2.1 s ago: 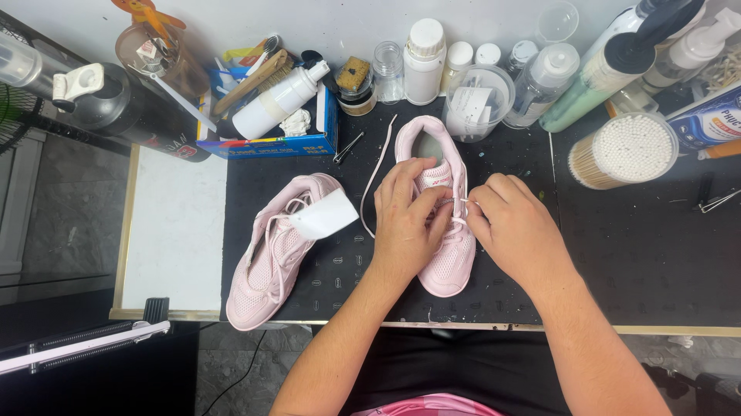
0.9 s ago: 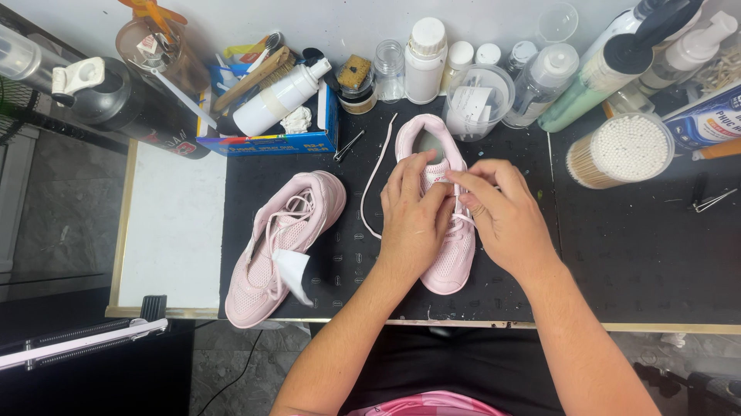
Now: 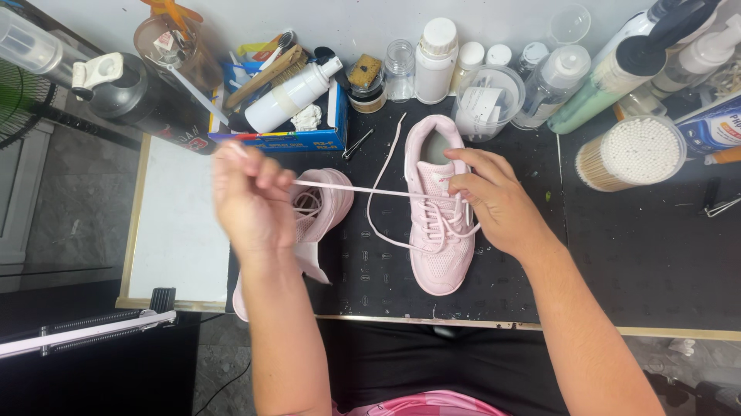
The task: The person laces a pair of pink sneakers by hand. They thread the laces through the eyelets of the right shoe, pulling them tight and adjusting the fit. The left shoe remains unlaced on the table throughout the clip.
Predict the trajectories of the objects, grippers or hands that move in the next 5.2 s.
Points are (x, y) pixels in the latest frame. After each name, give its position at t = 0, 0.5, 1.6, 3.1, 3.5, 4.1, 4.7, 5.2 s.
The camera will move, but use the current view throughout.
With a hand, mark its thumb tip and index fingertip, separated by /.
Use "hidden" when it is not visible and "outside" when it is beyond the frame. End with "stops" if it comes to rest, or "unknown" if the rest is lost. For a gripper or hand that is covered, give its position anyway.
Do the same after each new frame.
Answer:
pink shoelace: (431, 210) (425, 211) (438, 219) (466, 225) (454, 225) (448, 225) (451, 225) (439, 226)
left hand: (230, 150)/(243, 156) (119, 137)/(130, 138) (433, 183)/(434, 173) (474, 205)/(483, 181) (448, 186)/(458, 142) (435, 204)/(451, 160) (432, 199)/(450, 159) (429, 184)/(452, 149)
right hand: (465, 194)/(452, 191) (461, 197)/(450, 191) (438, 267)/(478, 183) (494, 212)/(487, 197) (479, 206)/(476, 192) (467, 207)/(467, 195) (460, 210)/(470, 197) (445, 214)/(447, 201)

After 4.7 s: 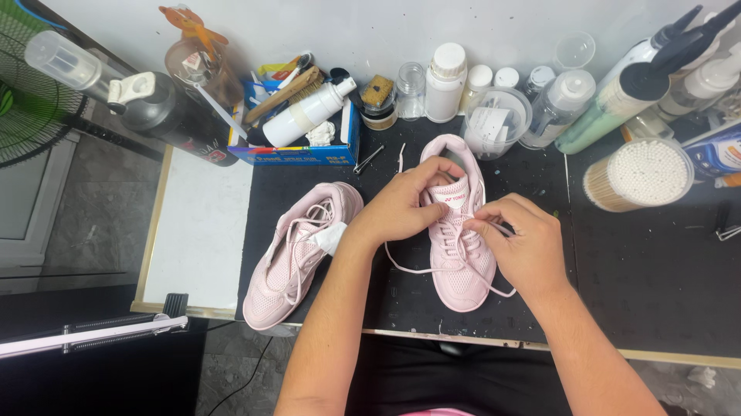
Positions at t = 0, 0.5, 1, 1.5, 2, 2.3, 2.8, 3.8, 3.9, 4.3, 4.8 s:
pink sneaker: (456, 224) (450, 225) (461, 218) (459, 236) (450, 233) (451, 237) (457, 244) (455, 237) (455, 238) (455, 239) (436, 237)
pink shoelace: (459, 239) (447, 240) (461, 233) (445, 235) (435, 240) (438, 248) (423, 247) (430, 259) (429, 260) (434, 260) (417, 253)
left hand: (441, 214)/(459, 177) (438, 200)/(461, 167) (448, 196)/(441, 167) (375, 184)/(386, 196) (318, 182)/(319, 202) (387, 234)/(384, 213) (253, 197)/(258, 168) (428, 228)/(430, 213) (430, 228)/(425, 211) (438, 227)/(429, 213) (418, 227)/(414, 208)
right hand: (467, 225)/(478, 214) (453, 229)/(455, 216) (418, 293)/(408, 282) (480, 227)/(470, 200) (466, 193)/(459, 192) (469, 193)/(466, 199) (464, 227)/(457, 214) (454, 229)/(454, 218) (454, 229)/(454, 218) (451, 228)/(450, 218) (427, 223)/(426, 214)

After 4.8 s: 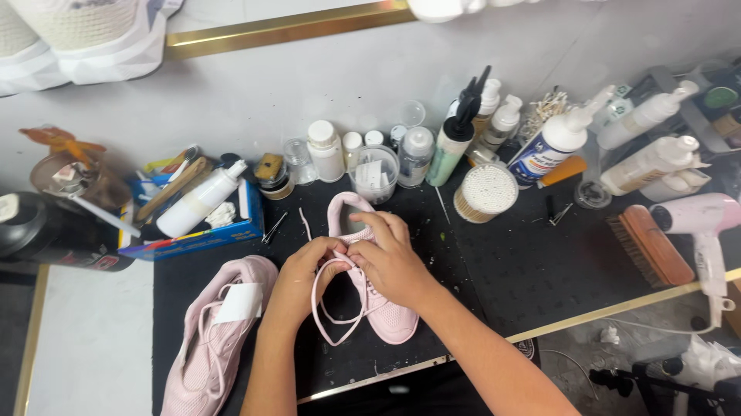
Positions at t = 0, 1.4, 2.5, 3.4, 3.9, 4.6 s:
pink sneaker: (367, 272) (391, 257) stops
pink shoelace: (353, 289) (392, 262) (393, 259) (395, 256) (391, 263) (394, 263)
left hand: (349, 266)/(343, 249) (373, 258)/(370, 243) (373, 260)/(369, 253) (387, 231)/(386, 219) (377, 255)/(375, 244) (384, 250)/(383, 235)
right hand: (357, 261)/(354, 253) (411, 248)/(415, 238) (409, 231)/(414, 229) (406, 227)/(410, 224) (400, 252)/(396, 239) (403, 251)/(403, 235)

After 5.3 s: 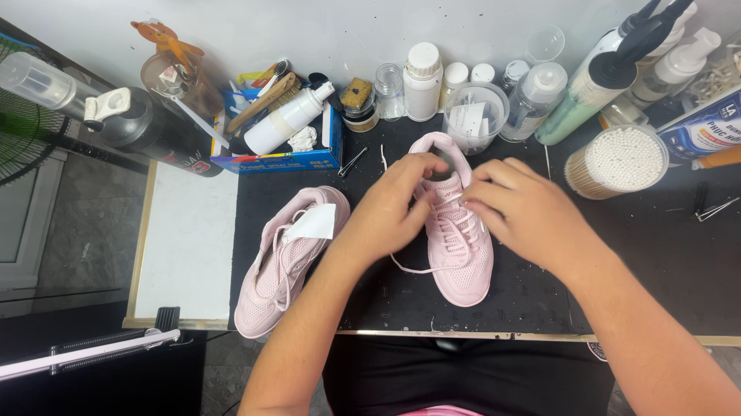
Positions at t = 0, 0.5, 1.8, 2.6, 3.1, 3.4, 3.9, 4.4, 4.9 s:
pink sneaker: (453, 221) (453, 220) (451, 220) (433, 224) stops
pink shoelace: (452, 225) (452, 226) (453, 220) (454, 241) (435, 231) (438, 236) (424, 222) (432, 241) (431, 241)
left hand: (434, 201)/(441, 176) (429, 219)/(425, 211) (446, 183)/(442, 179) (465, 211)/(470, 181) (428, 236)/(425, 213) (432, 235)/(429, 218) (263, 196)/(282, 189) (347, 235)/(347, 235) (378, 211)/(383, 203)
right hand: (473, 212)/(472, 201) (468, 210)/(477, 194) (491, 184)/(495, 185) (489, 230)/(483, 193) (458, 224)/(421, 156) (450, 200)/(418, 154) (482, 199)/(473, 177) (456, 243)/(455, 226) (443, 252)/(434, 238)

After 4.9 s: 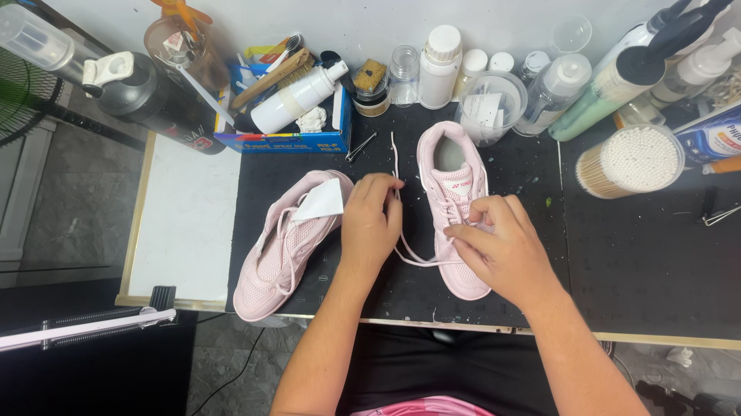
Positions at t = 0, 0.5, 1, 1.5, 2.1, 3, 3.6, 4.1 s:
pink sneaker: (456, 210) (456, 210) (456, 210) (456, 210) (456, 210) (456, 210) (472, 216) (470, 215)
pink shoelace: (446, 233) (427, 243) (441, 222) (461, 236) (487, 230) (469, 234) (466, 231) (465, 229)
left hand: (392, 200)/(398, 192) (425, 274)/(426, 259) (291, 228)/(305, 212) (392, 212)/(385, 178) (489, 277)/(504, 268) (467, 241)/(473, 234) (450, 211)/(449, 202) (449, 210)/(445, 205)
right hand: (457, 245)/(449, 230) (444, 269)/(444, 247) (512, 228)/(508, 221) (529, 230)/(502, 218) (550, 210)/(532, 199) (492, 294)/(472, 277) (468, 188)/(456, 165) (456, 189)/(453, 183)

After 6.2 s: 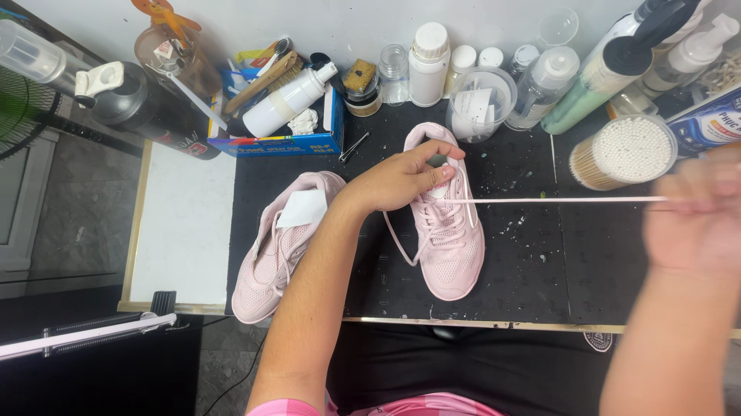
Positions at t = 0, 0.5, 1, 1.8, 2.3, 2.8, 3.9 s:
left hand: (452, 173)/(461, 158) (455, 184)/(464, 156) (435, 214)/(465, 152) (436, 216)/(465, 155) (432, 218)/(464, 157) (434, 209)/(464, 151) (432, 204)/(465, 156)
right hand: outside outside (466, 208)/(467, 201) (465, 212)/(475, 209) (457, 213)/(458, 205) (457, 206)/(466, 195) (482, 177)/(493, 170)

